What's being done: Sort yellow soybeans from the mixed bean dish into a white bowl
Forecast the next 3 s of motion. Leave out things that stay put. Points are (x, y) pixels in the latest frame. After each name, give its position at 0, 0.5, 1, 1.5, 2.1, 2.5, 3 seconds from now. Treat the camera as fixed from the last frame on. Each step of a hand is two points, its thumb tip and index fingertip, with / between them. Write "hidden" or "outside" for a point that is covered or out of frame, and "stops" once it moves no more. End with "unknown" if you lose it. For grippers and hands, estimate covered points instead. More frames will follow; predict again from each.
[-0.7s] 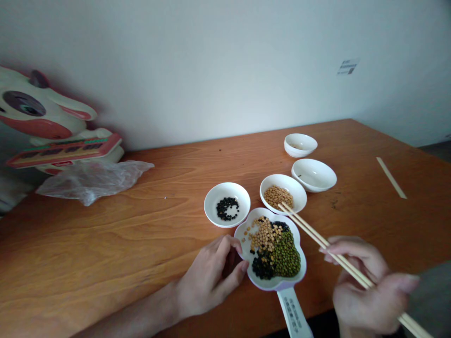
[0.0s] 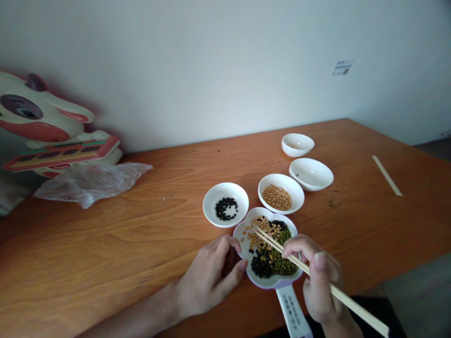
pair of wooden chopsticks: (312, 274) (321, 277) (318, 273) (310, 266) (347, 256) (322, 279) (319, 276)
yellow soybean: hidden hidden hidden (252, 223) (283, 196) hidden hidden
right hand: (318, 256)/(286, 262) (340, 266)/(294, 264) (332, 261)/(289, 261) (317, 249)/(285, 257) (400, 269)/(327, 243) (349, 272)/(297, 269) (332, 264)/(290, 264)

